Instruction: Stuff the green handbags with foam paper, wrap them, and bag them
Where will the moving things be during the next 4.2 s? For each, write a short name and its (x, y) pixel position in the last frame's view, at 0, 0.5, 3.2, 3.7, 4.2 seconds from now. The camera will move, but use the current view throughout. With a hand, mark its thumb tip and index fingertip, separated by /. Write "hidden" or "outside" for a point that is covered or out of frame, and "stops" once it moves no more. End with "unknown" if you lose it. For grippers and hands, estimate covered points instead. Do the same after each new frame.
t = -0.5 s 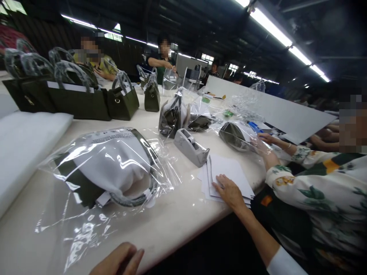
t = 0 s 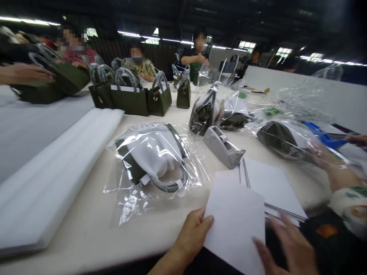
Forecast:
clear plastic bag with logo: (154, 167) (147, 170) (150, 163) stops
white cardboard sheet: (236, 222) (210, 247) (146, 143) stops
white cardboard sheet with brown back: (272, 187) (272, 187) (272, 187) (272, 187) (270, 177)
left hand: (219, 215)/(222, 220) (142, 201)/(145, 194) unknown
right hand: (251, 238)/(261, 220) (230, 237)/(227, 242) (258, 216)/(264, 195) (259, 198)/(258, 183) (264, 196)/(257, 186)

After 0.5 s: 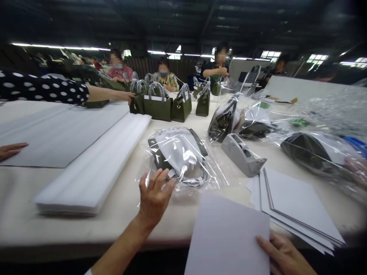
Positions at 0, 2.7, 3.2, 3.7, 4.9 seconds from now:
white cardboard sheet: (229, 238) (175, 142) stops
white cardboard sheet with brown back: (301, 202) (301, 202) (301, 202) (295, 186) (243, 245)
right hand: (249, 232)/(246, 239) (280, 223)/(288, 204) (283, 209)/(281, 193) (288, 207)/(280, 196) (272, 235)/(258, 232)

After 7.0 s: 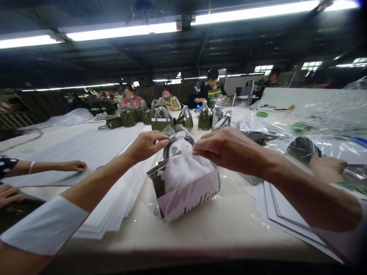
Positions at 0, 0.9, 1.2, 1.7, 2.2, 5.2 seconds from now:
green handbag wrapped in white foam: (183, 172) (186, 197) (183, 195) (195, 191) (295, 118) hidden
clear plastic bag with logo: (185, 177) (185, 197) (184, 196) (193, 191) (291, 116) hidden
white cardboard sheet with brown back: (189, 197) (186, 230) (181, 225) (244, 173) (284, 140) hidden
left hand: (170, 142)/(172, 141) (184, 171)/(187, 167) (183, 165)/(188, 156) (183, 167)/(193, 151) (157, 132)/(158, 125) (84, 230)/(90, 219)
right hand: (196, 152)/(206, 159) (195, 163)/(198, 169) (208, 190)/(203, 178) (192, 170)/(193, 169) (318, 44)/(333, 46) unknown

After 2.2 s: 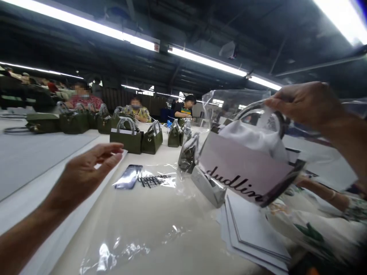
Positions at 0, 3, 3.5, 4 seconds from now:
white foam strip: hidden (27, 243) (42, 199) outside
left hand: (116, 158)/(119, 146) outside outside outside

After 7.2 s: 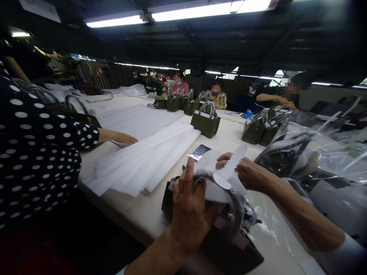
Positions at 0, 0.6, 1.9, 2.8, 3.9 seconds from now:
green handbag: (212, 225) (205, 216) (205, 209) (212, 207) (215, 196)
white foam strip: (213, 170) (220, 170) (201, 220) (232, 167) (236, 198)
left hand: (224, 202)/(207, 177) (217, 187)/(213, 182) (169, 274)/outside (214, 231)/(214, 233) (252, 238)/(257, 236)
right hand: (226, 177)/(218, 178) (223, 226)/(234, 194) (229, 203)/(239, 197) (225, 182)/(228, 186) (242, 234)/(243, 221)

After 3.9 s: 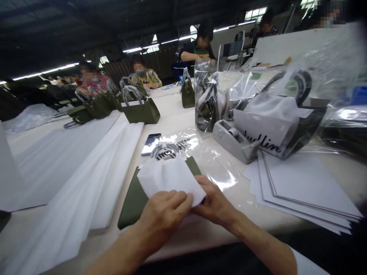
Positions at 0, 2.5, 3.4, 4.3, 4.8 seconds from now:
green handbag: (161, 187) (157, 197) stops
white foam strip: (169, 180) (159, 192) (169, 183) (169, 183) (171, 181)
left hand: (189, 208)/(194, 201) (171, 224)/(188, 218) (174, 229)/(185, 222) (181, 233)/(193, 224) (132, 262)/(129, 256)
right hand: (186, 207)/(183, 195) (259, 151)/(268, 153) (187, 218)/(195, 225) (201, 219)/(214, 219) (121, 239)/(125, 196)

